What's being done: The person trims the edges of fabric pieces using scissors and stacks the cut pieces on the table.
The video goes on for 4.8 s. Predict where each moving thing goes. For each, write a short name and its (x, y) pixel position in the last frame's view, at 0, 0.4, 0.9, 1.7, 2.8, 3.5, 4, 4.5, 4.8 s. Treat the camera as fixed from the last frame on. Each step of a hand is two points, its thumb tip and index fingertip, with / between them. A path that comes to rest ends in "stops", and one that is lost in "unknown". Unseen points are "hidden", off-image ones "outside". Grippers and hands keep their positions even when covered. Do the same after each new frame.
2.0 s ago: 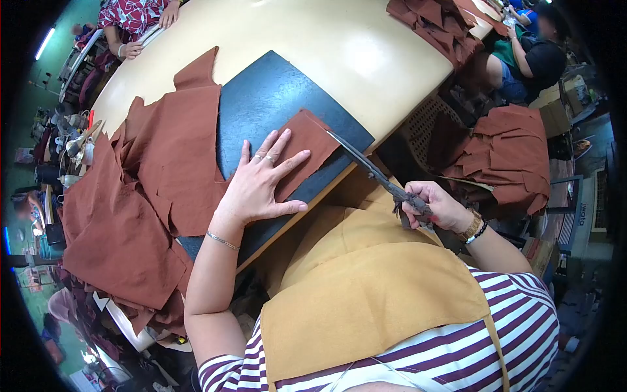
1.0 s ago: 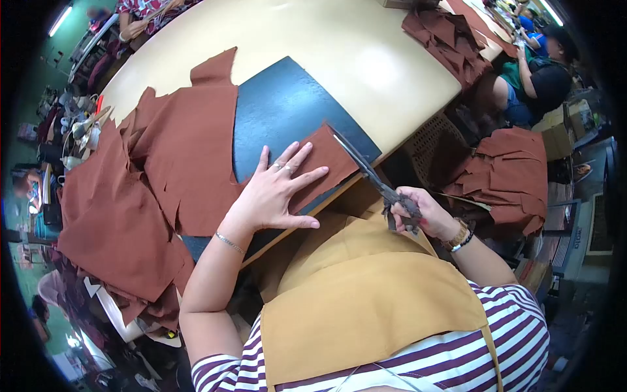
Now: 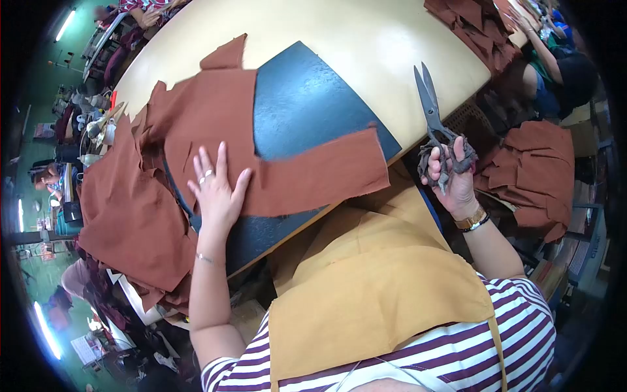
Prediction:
large scissors with wrapped handles: (436, 127) (423, 144) (427, 178) (405, 183) (391, 181) (383, 175) (368, 175) (370, 179) (373, 130)
rust-brown U-shaped fabric piece: (218, 137) (237, 85) (211, 106) (211, 118) (218, 111) (220, 106) (218, 100) (213, 96) (210, 158)
left hand: (247, 172)/(220, 146) (242, 106)/(233, 75) (335, 207)/(335, 175) (326, 202)/(337, 183) (330, 207)/(343, 189) (331, 208)/(343, 189) (335, 218)/(342, 190) (276, 190)/(247, 164) (291, 232)/(278, 202)
right hand: (461, 138)/(436, 157) (438, 175)/(434, 183) (461, 206)/(459, 212) (434, 205)/(439, 208) (415, 201)/(421, 205) (407, 195)/(413, 199) (395, 200)/(398, 204) (393, 203)/(394, 208) (387, 153)/(383, 160)

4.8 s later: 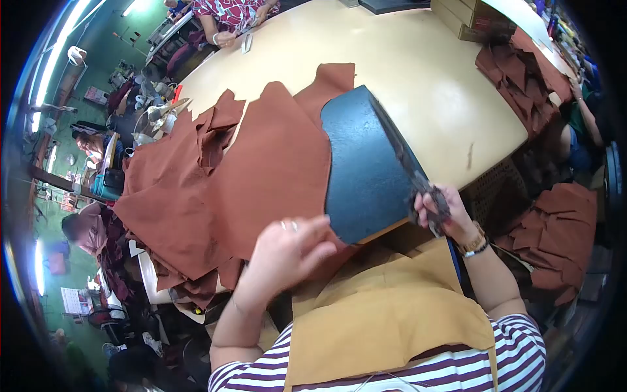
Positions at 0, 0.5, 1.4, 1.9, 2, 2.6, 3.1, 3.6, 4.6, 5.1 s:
large scissors with wrapped handles: (415, 176) (415, 155) (357, 227) (371, 231) (373, 229) (379, 232) (375, 230) (375, 229) (373, 220) (375, 220)
rust-brown U-shaped fabric piece: (274, 171) (276, 179) (274, 203) (284, 196) hidden hidden hidden (286, 203) (293, 203) (299, 201)
left hand: (330, 251)/(324, 222) (289, 192)/(268, 158) (304, 213)/(269, 184) (324, 219)/(291, 178) unknown
right hand: (424, 198)/(419, 204) (415, 171)/(411, 180) (381, 239)/(381, 259) (400, 246)/(394, 263) (403, 245)/(396, 262) (397, 255)/(399, 261) (391, 250)/(394, 258) (391, 248)/(394, 257) (390, 242)/(393, 251) (392, 241)/(394, 251)

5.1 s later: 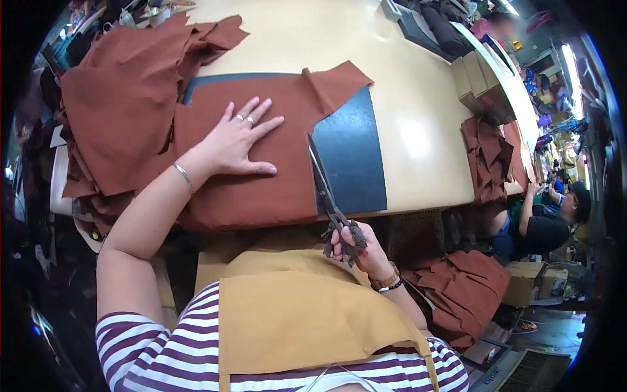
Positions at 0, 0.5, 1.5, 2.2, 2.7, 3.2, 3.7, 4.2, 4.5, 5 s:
rust-brown U-shaped fabric piece: (260, 152) (260, 160) (261, 175) (271, 190) (265, 184) (270, 195) (275, 205) (275, 210) (276, 202) (290, 216)

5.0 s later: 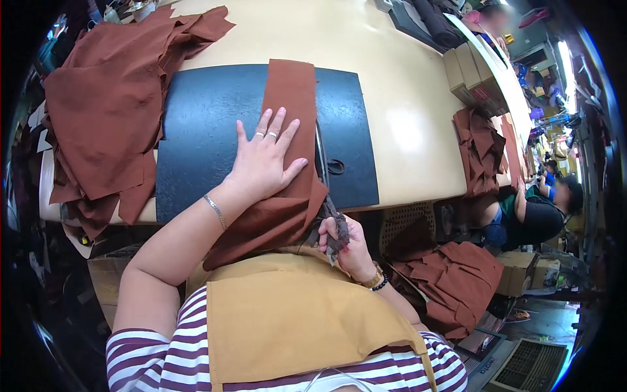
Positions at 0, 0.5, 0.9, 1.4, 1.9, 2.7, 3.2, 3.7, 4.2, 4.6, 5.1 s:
large scissors with wrapped handles: (327, 196) (329, 198) (328, 193) (345, 190) (349, 195) (357, 205) (353, 209) (355, 216) (353, 220) (355, 223) (357, 223)
rust-brown U-shaped fabric piece: (279, 214) (286, 224) (291, 226) (284, 228) (267, 222) (236, 205) (240, 212) stops
left hand: (298, 160)/(293, 120) (302, 176)/(297, 134) (303, 187)/(300, 145) (305, 187)/(300, 145) (295, 174)/(290, 139) (278, 136)/(296, 123) (283, 154)/(298, 134) (286, 162)/(302, 146) (284, 163)/(302, 148) stops
right hand: (331, 217)/(322, 229) (329, 222)/(325, 226) (330, 215)/(324, 220) (352, 210)/(338, 218) (357, 214)/(341, 223) (372, 226)/(356, 241) (367, 226)/(346, 244) (365, 235)/(349, 253) (352, 243)/(346, 248) (355, 239)/(351, 252) (360, 240)/(354, 255)

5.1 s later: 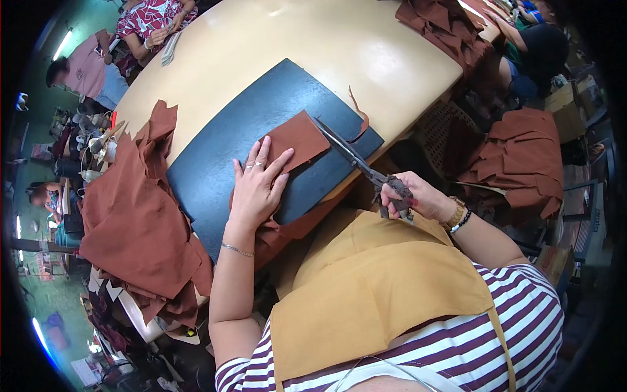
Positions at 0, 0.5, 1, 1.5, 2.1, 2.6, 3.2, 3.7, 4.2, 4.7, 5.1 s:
large scissors with wrapped handles: (370, 173) (366, 175) (366, 172) (368, 171) (366, 168) (362, 163) (368, 157) (397, 124) (406, 53) (417, 65) (417, 65)
rust-brown U-shaped fabric piece: (277, 235) (276, 234) (276, 236) hidden hidden (277, 235) (209, 224) (136, 215) (128, 207) stops
rust-brown U-shaped fabric piece: (525, 155) (525, 155) (525, 155) (525, 155) (525, 155) (525, 155) (525, 155) (525, 155) (525, 155) (525, 155) (542, 154)
right hand: (382, 187)/(389, 202) (376, 191)/(377, 199) (376, 187)/(380, 199) (377, 188)/(378, 196) (374, 186)/(377, 195) (371, 177)/(373, 187) (379, 175)/(380, 186) (401, 147)/(398, 150) (412, 66)/(414, 66) (414, 182)/(412, 169) (513, 161)/(520, 159)

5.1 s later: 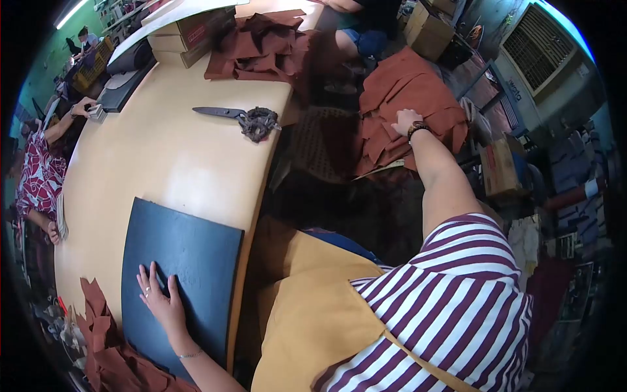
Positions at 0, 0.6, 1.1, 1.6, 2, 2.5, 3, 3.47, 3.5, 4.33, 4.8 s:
rust-brown U-shaped fabric piece: (416, 98) (403, 91) (401, 85) (258, 26) (132, 328) (139, 330) (133, 340) (129, 320) (130, 321) (27, 248) (112, 314)
left hand: (169, 278)/(152, 264) (167, 275)/(150, 262) (167, 274)/(150, 262) (169, 274)/(149, 263) (151, 343)/(137, 332) (159, 324)/(143, 309) (111, 362)/(111, 359) (165, 322)/(149, 314) (162, 322)/(149, 314) unknown
right hand: (392, 125)/(399, 116) (380, 97)/(383, 87) (389, 91)/(392, 89) (262, 19)/(261, 17) (200, 301)/(193, 300) (219, 299)/(211, 305) (154, 154)/(144, 152) (165, 276)/(146, 267) (167, 283)/(148, 276) unknown

